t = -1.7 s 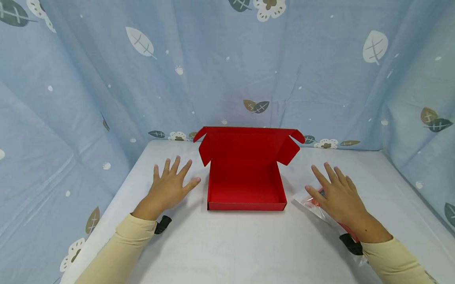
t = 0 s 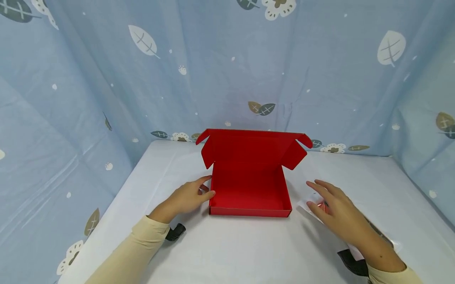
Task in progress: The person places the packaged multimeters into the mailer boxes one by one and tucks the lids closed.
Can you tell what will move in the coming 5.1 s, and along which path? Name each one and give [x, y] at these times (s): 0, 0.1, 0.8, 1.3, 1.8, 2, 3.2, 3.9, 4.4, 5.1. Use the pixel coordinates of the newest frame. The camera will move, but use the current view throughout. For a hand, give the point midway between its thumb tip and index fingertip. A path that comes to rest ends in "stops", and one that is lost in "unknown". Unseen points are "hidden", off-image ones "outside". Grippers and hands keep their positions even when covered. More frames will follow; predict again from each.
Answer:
orange multimeter in plastic bag: [346, 229] [346, 229] [346, 229] [346, 229] [345, 220] [345, 221] [340, 212] stops
right hand: [307, 195] [308, 196] [320, 201] [330, 206] [333, 210] [333, 208] [329, 207] [332, 207] stops

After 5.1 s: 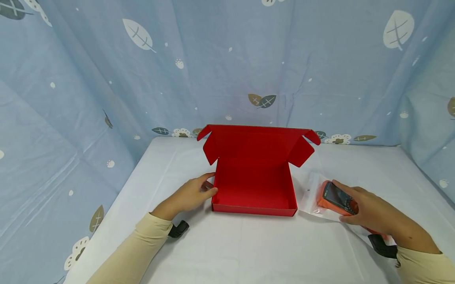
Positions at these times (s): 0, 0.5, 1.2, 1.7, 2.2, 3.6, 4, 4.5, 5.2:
red cardboard mailer box: [254, 170] [254, 170] [254, 171] [254, 171] [256, 172] [253, 172] [248, 168] [259, 155] [259, 155]
orange multimeter in plastic bag: [346, 205] [346, 204] [345, 203] [340, 203] [335, 205] [301, 200] [290, 195] [278, 189] [268, 188]
right hand: [337, 203] [339, 202] [337, 203] [333, 205] [327, 208] [295, 200] [282, 196] [271, 190] [260, 188]

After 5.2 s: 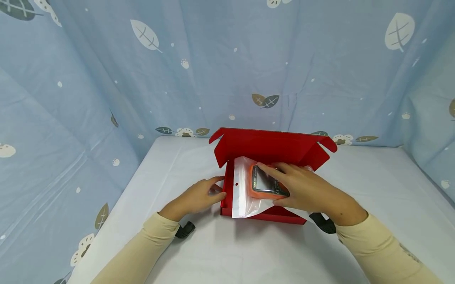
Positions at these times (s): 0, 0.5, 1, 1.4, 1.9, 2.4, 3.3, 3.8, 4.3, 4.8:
orange multimeter in plastic bag: [272, 185] [265, 182] [263, 185] [262, 185] [260, 183] [260, 185] [260, 187] stops
right hand: [264, 186] [259, 183] [257, 186] [256, 185] [254, 184] [253, 186] [253, 188] [254, 188] [253, 188] [251, 191]

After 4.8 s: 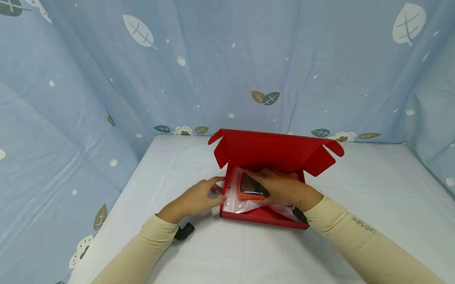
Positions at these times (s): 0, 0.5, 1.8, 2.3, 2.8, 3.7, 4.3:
right hand: [251, 191] [252, 192] [274, 193] [278, 194] [285, 190] [326, 166] [358, 156]

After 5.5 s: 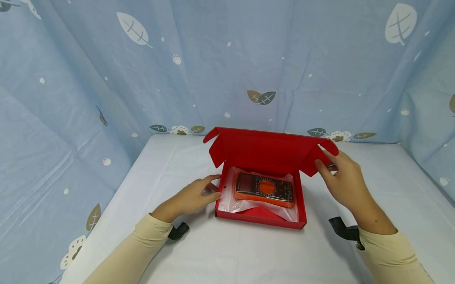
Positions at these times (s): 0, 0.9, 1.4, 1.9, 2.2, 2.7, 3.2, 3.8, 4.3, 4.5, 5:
right hand: [317, 157] [312, 159] [308, 161] [308, 162] [309, 162] [306, 161] [304, 161] stops

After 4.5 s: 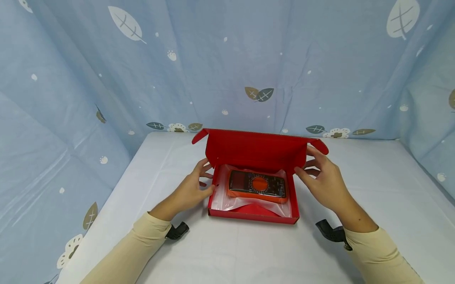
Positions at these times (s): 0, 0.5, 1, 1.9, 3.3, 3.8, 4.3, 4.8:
red cardboard mailer box: [254, 166] [254, 166] [253, 167] [254, 170] [253, 172] [254, 181] [254, 188] [254, 191]
left hand: [211, 173] [214, 174] [213, 175] [212, 175] [199, 155] [205, 165] [212, 179] [212, 191]
right hand: [300, 159] [299, 159] [298, 164] [295, 172] [307, 158] [298, 174] [292, 186] [290, 196]

